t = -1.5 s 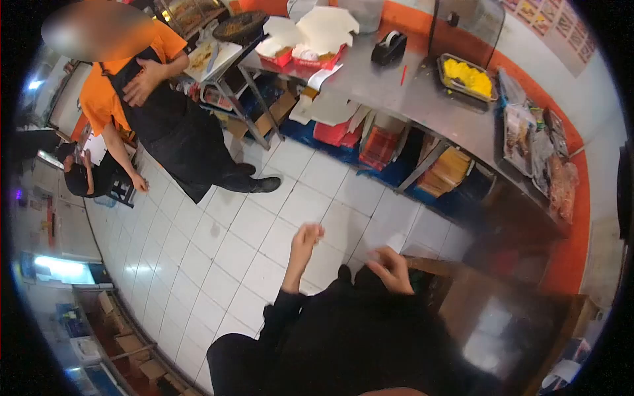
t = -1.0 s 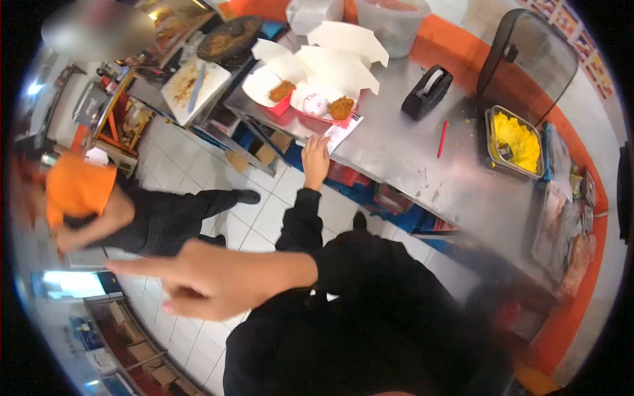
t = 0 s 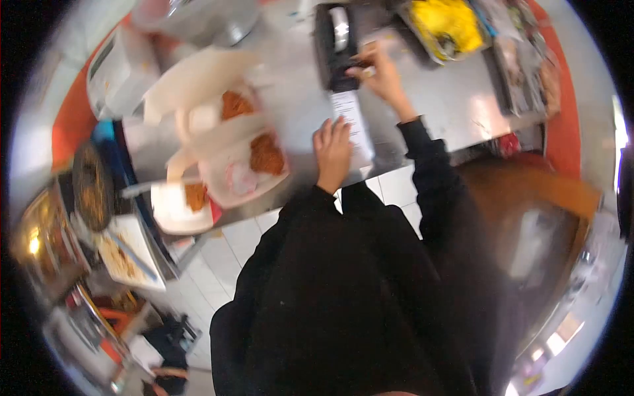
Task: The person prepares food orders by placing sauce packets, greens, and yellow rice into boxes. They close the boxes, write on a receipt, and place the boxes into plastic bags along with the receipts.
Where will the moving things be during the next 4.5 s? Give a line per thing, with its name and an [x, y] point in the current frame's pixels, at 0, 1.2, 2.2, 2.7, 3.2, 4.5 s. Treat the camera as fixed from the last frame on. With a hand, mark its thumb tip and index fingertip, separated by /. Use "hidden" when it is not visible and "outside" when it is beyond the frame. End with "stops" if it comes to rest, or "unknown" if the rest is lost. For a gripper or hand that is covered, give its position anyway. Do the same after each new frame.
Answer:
left hand: [350, 143]/[347, 125] [512, 86]/[508, 85] unknown
right hand: [350, 67]/[359, 53] [565, 139]/[565, 139] [552, 67]/[553, 68] [550, 68]/[551, 68] [573, 77]/[575, 76] [554, 73]/[550, 66]

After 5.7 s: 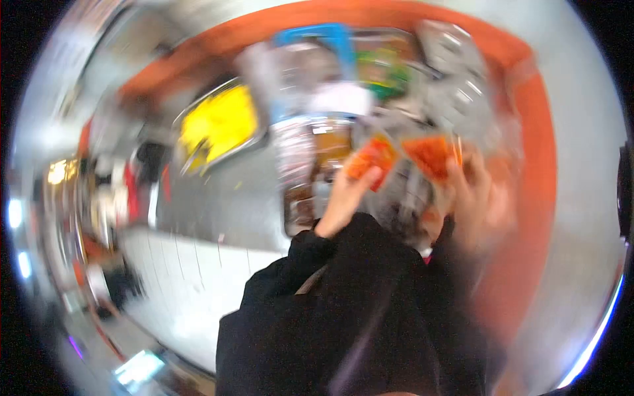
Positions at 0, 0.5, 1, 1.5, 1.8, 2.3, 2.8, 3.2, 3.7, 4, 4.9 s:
small red and white takeout box: hidden [116, 206] [116, 206] [116, 206] [116, 206] [122, 205] [117, 198] [117, 191] [115, 195] [113, 198] [109, 197]
orange sauce packet: [371, 161] [181, 286] [140, 291] [110, 250] [112, 217] [111, 200] stops
orange sauce packet: [428, 155] [233, 229] [120, 209] [121, 196] stops
orange sauce packet: [436, 158] [254, 213] [132, 194] [118, 161] stops
left hand: [374, 166]/[372, 148] [170, 291]/[173, 286] [132, 294]/[134, 290] [104, 249]/[106, 248] [105, 217]/[106, 215] [108, 204]/[109, 203] [107, 200]/[108, 202] [108, 190]/[109, 193] [107, 192]/[108, 192] [107, 198]/[108, 197] [82, 198]/[81, 195]
right hand: [447, 160]/[448, 161] [194, 245]/[197, 242] [104, 228]/[104, 225] [88, 190]/[84, 183] [88, 202]/[80, 186] [120, 225]/[125, 219] [128, 208]/[132, 201] [133, 207]/[135, 199] [97, 176]/[98, 173] [106, 130]/[105, 119] [81, 129]/[84, 126]

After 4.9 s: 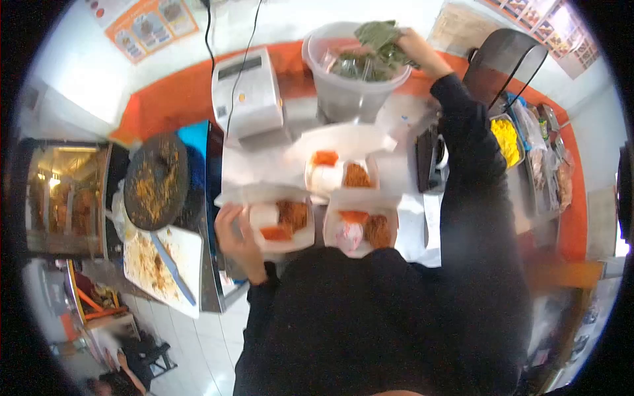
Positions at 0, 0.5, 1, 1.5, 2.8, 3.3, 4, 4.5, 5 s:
bunch of bagged greens: [382, 42] [354, 290] [348, 299] [364, 284] [386, 261] [418, 202] hidden hidden hidden
small packet of greens: hidden [310, 267] [257, 228] stops
small packet of greens: hidden hidden hidden hidden [374, 248] [355, 156] [346, 161] stops
metal serving scoop: hidden hidden hidden hidden [497, 160] [497, 160] [497, 160] [497, 160] [517, 146]
left hand: [247, 214]/[240, 206] [296, 270]/[296, 261] [258, 237]/[251, 233] [281, 240]/[274, 229] [381, 262]/[376, 236] [346, 146]/[338, 138] [293, 170]/[296, 166] [453, 214]/[444, 216] [502, 167]/[497, 167]
right hand: [392, 41]/[385, 42] [355, 285]/[343, 280] [353, 294]/[343, 290] [369, 281]/[360, 275] [382, 254]/[373, 247] [416, 186]/[418, 186] [414, 81]/[415, 73] [512, 174]/[513, 176] [516, 154]/[515, 155]

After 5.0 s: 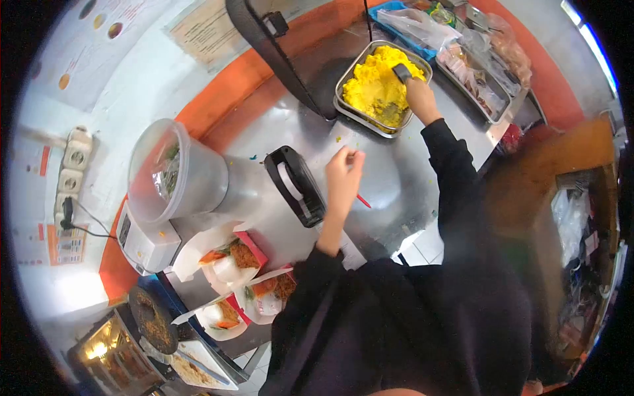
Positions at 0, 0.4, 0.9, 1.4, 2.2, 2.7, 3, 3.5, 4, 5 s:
metal serving scoop: [402, 73] [387, 101] [382, 109] [384, 84] [387, 113] [386, 100] [362, 138] [280, 306] [281, 307] [402, 90]
left hand: [362, 152]/[358, 155] [383, 123]/[376, 121] [379, 121]/[372, 119] [380, 121]/[371, 120] [379, 120]/[372, 119] [375, 123]/[376, 124] [346, 247]/[349, 244] [279, 319]/[270, 316] [283, 313]/[269, 314] [256, 329]/[245, 335]
right hand: [406, 86]/[406, 87] [390, 117]/[391, 118] [393, 110]/[391, 112] [394, 96]/[393, 97] [401, 108]/[410, 114] [403, 102]/[404, 108] [387, 144]/[382, 151] [290, 307]/[295, 305] [293, 312]/[292, 307] [404, 95]/[406, 97]

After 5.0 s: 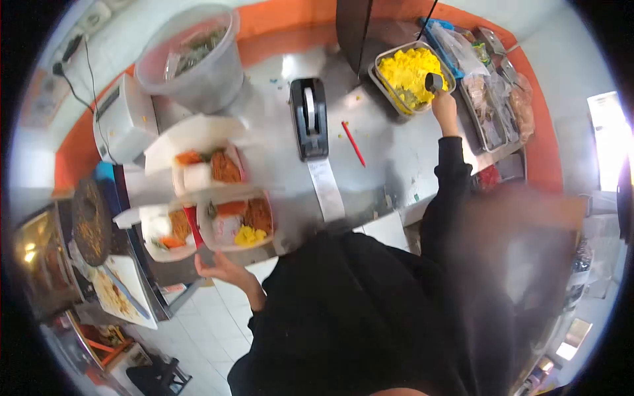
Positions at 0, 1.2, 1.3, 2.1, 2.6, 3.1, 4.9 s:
large red and white takeout box: [237, 222] [237, 222] [237, 222] [249, 225] [248, 224] [238, 230] [237, 222]
metal serving scoop: [434, 83] [410, 93] [415, 89] [213, 166] [215, 180] [430, 82] [416, 83]
left hand: [216, 247]/[199, 251] [211, 213]/[207, 208] [218, 194]/[213, 185] [191, 210]/[175, 202] [184, 214]/[175, 204] [187, 205]/[181, 194] [174, 216]/[161, 210]
right hand: [435, 87]/[435, 90] [424, 99]/[421, 101] [427, 98]/[423, 97] [227, 173]/[228, 170] [223, 179]/[226, 176] [433, 89]/[431, 93] [427, 93]/[427, 94]

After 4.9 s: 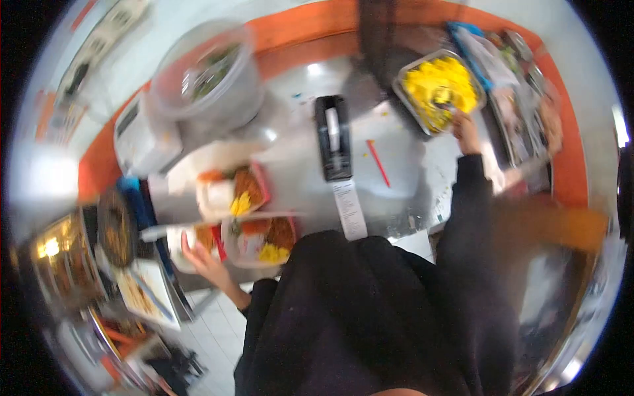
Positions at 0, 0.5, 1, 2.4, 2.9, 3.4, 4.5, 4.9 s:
red pen: [378, 163] [378, 163] [378, 163] [378, 163] [378, 163] [378, 163] [370, 208] [367, 210]
metal serving scoop: [444, 99] [235, 245] [205, 248] [438, 107] stops
black mesh food cover: [381, 40] [381, 40] [381, 40] hidden [474, 95] [437, 89] [428, 109] [428, 109]
left hand: [197, 241]/[185, 234] [193, 275]/[190, 272] [198, 276]/[191, 271] unknown
right hand: [455, 111]/[454, 113] [241, 252]/[242, 257] [211, 260]/[208, 254] unknown

